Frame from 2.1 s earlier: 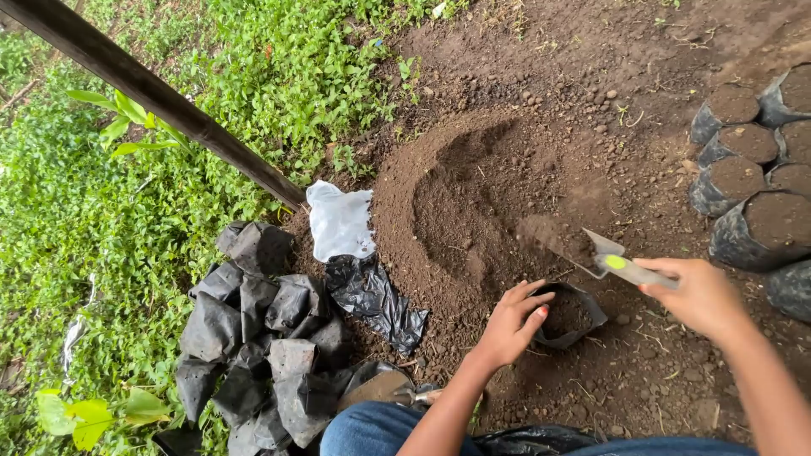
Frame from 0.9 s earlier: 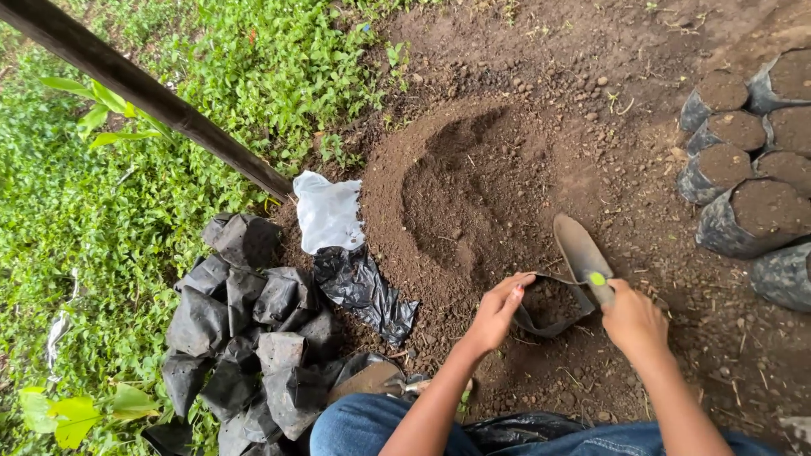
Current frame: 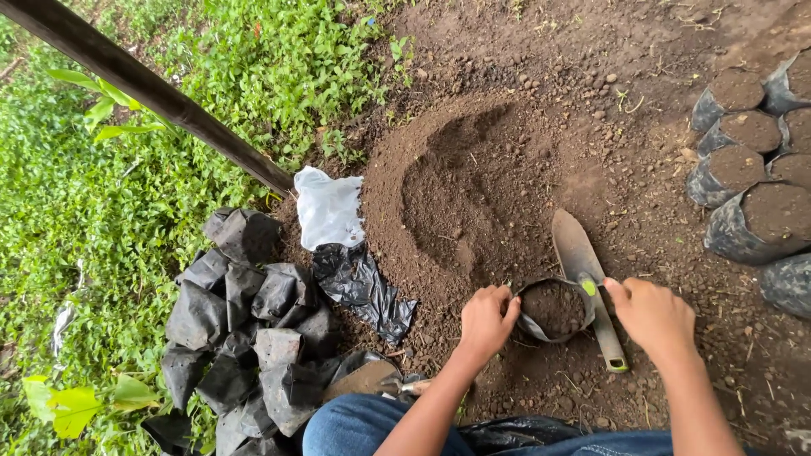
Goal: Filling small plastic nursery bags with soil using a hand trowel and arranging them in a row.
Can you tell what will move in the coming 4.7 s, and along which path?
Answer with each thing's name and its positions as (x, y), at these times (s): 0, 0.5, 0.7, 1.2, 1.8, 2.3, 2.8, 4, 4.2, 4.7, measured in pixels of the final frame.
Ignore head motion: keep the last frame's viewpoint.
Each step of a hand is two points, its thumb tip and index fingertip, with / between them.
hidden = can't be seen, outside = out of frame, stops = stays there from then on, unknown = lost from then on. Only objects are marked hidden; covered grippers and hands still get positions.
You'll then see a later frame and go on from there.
hand trowel with grey and green handle: (585, 281) (624, 267) (616, 263) (559, 249) (648, 282) (633, 304) (683, 282) (623, 264) (652, 283) (672, 304)
left hand: (511, 299)/(504, 311) (499, 279)/(501, 272) (497, 277)/(501, 268) (496, 276)/(501, 268) (530, 297)/(545, 278) (530, 296)/(546, 276) (552, 316)/(550, 275) (569, 327)/(566, 306) (570, 331)/(559, 307) (523, 285)/(515, 273)
right hand: (612, 280)/(629, 312) (664, 291)/(673, 287) (659, 283)/(652, 260) (589, 268)/(584, 257) (725, 306)/(705, 285) (697, 320)/(692, 323) (763, 312)/(750, 282) (668, 293)/(666, 279) (710, 314)/(699, 296) (753, 328)/(723, 304)

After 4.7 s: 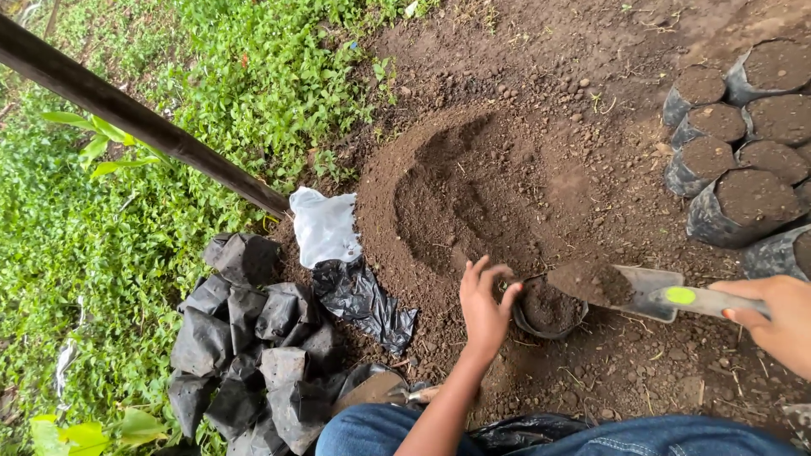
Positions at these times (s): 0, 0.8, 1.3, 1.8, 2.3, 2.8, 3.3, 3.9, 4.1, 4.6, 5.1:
hand trowel with grey and green handle: (661, 294) (672, 302) (573, 263) (579, 267) (576, 268) (549, 253) (604, 259) (634, 285) (653, 296) (600, 248) (573, 270)
left hand: (518, 285)/(509, 274) (542, 301)/(537, 265) (511, 287)/(512, 268) (511, 290)/(504, 302) (510, 294)/(503, 303) (511, 287)/(512, 275) (524, 302)/(509, 306) (514, 293)/(517, 268) (531, 299)/(525, 268) (573, 318)/(553, 274) (528, 295)/(531, 278)
right hand: (738, 311)/(709, 290) (754, 319)/(730, 290) (603, 294)/(602, 281) (573, 307)/(582, 319) (590, 293)/(618, 299) (577, 267)/(581, 258) (651, 280)/(652, 267) (710, 304)/(696, 277) (733, 319)/(715, 288) (630, 284)/(636, 268) (604, 290)/(611, 299)

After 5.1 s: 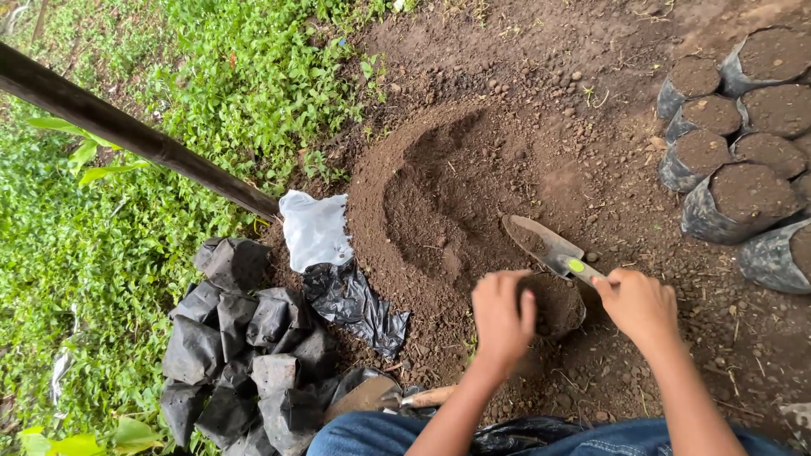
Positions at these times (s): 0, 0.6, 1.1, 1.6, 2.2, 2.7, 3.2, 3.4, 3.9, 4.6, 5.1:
hand trowel with grey and green handle: (569, 261) (570, 257) (570, 257) (570, 257) (570, 257) (574, 255) (555, 234) (589, 251) (614, 269) (560, 254) (560, 253)
black plastic nursery bag: (556, 307) (538, 302) (540, 302) (547, 300) (543, 304) (547, 303) (550, 298) (550, 298) (550, 298) (550, 298) (532, 301)
left hand: (522, 289)/(525, 272) (511, 287)/(505, 291) (505, 287)/(501, 295) (507, 288)/(501, 299) (502, 289)/(501, 296) (502, 281)/(498, 283) (474, 280)/(488, 259) (480, 290)/(496, 262) (511, 305)/(506, 268) (568, 317)/(554, 270) (501, 288)/(501, 287)
right hand: (601, 280)/(608, 289) (553, 329)/(547, 321) (551, 322)/(545, 314) (582, 314)/(590, 296) (584, 305)/(589, 320) (609, 276)/(612, 262) (600, 251)/(595, 233) (649, 277)/(640, 249) (674, 297)/(667, 270) (594, 272)/(592, 263) (571, 296)/(577, 309)

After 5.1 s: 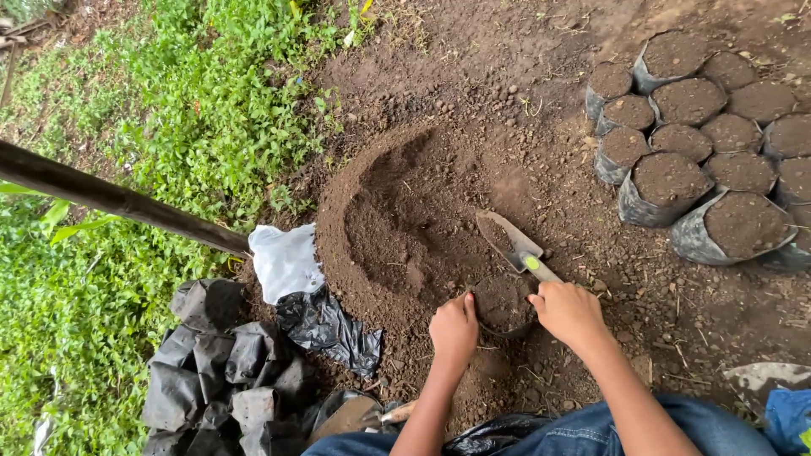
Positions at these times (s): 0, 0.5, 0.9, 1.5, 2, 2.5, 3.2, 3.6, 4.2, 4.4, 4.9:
black plastic nursery bag: (503, 307) (503, 308) (605, 292) outside outside (778, 286) hidden hidden hidden hidden hidden
dusty grey-black plastic nursery bag: (252, 407) (252, 407) (252, 407) (252, 407) (252, 407) (252, 407) (252, 407) (250, 397) (257, 388) (263, 385) (423, 317)
left hand: (470, 297)/(472, 296) (469, 299)/(472, 294) (560, 279)/(553, 279) (789, 254)/(764, 269) (803, 244)/(774, 256) (717, 296)/(713, 272) (291, 377)/(242, 348) (267, 391)/(227, 383) (281, 388)/(238, 369) (276, 395)/(237, 370) (411, 305)/(410, 288)
right hand: (536, 298)/(544, 310) (540, 302)/(550, 318) (662, 302)/(672, 323) outside outside outside/(797, 294) (542, 270)/(542, 248) (536, 277)/(535, 254) (538, 279)/(534, 262) (537, 280)/(535, 262) (497, 297)/(494, 275)

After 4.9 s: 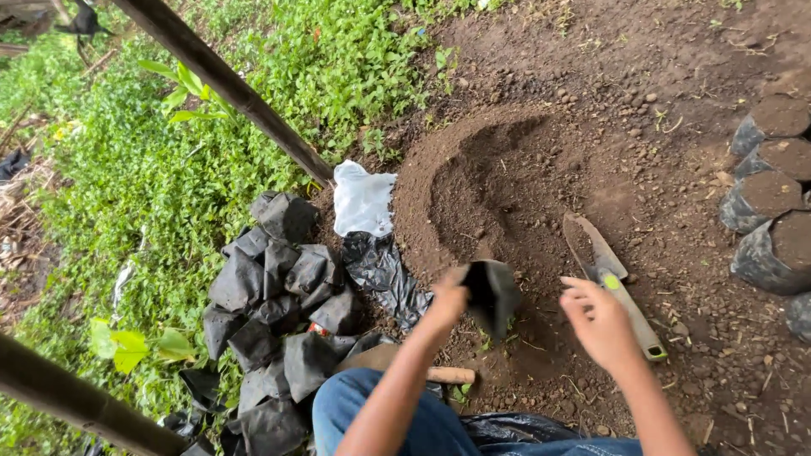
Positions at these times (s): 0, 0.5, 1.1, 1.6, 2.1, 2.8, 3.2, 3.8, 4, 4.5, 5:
hand trowel with grey and green handle: (608, 276) (608, 276) (600, 273) (626, 250) (553, 275) (624, 266) (663, 283) (617, 243) (685, 291) (656, 368) (564, 298)
dusty grey-black plastic nursery bag: (489, 296) (524, 309) (550, 316) (546, 314) (546, 315) (566, 288) (574, 255) (577, 253) (582, 260) (578, 251) (587, 249)
left hand: (472, 283)/(472, 267) (500, 331)/(488, 297) (520, 317)/(519, 278) (512, 321)/(526, 315) (518, 334)/(521, 292) (532, 299)/(539, 266) (553, 268)/(550, 236) (551, 272)/(555, 233) (557, 273)/(559, 232) (552, 268)/(559, 236) (559, 266)/(570, 230)
right hand: (565, 300)/(566, 279) (567, 305)/(560, 246) (610, 305)/(640, 309) (647, 287)/(651, 266) (571, 305)/(569, 285) (658, 300)/(650, 272) (727, 316)/(703, 289) (641, 263)/(657, 257) (737, 308)/(715, 293) (712, 408)/(696, 380) (569, 324)/(567, 308)

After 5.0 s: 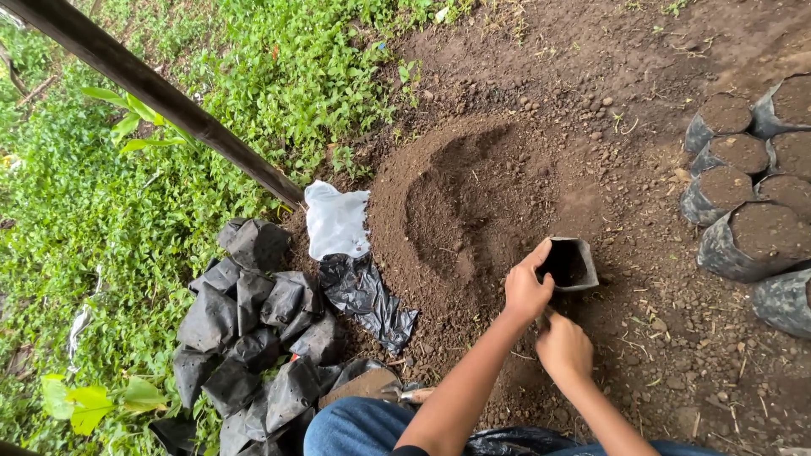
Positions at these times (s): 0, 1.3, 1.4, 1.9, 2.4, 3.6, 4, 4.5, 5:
hand trowel with grey and green handle: (546, 313) (519, 288) (518, 292) (536, 276) (539, 272) (561, 294) (607, 238) (526, 221) (532, 227)
dusty grey-black plastic nursery bag: (566, 265) (509, 328) (510, 332) (526, 327) (532, 332) (541, 302) (539, 298) (529, 296) (529, 296)
left hand: (540, 281)/(548, 244) (475, 325)/(487, 295) (480, 326)/(493, 295) (498, 317)/(503, 304) (497, 308)/(507, 300) (520, 285)/(528, 270) (515, 287)/(517, 276) (483, 291)/(480, 275) (494, 302)/(489, 283)
right hand: (553, 339)/(550, 322) (538, 326)/(545, 344) (554, 299)/(556, 317) (568, 305)/(579, 301) (570, 299)/(576, 286) (603, 276)/(603, 279) (648, 260)/(668, 265) (541, 244)/(544, 235) (552, 245)/(551, 239)

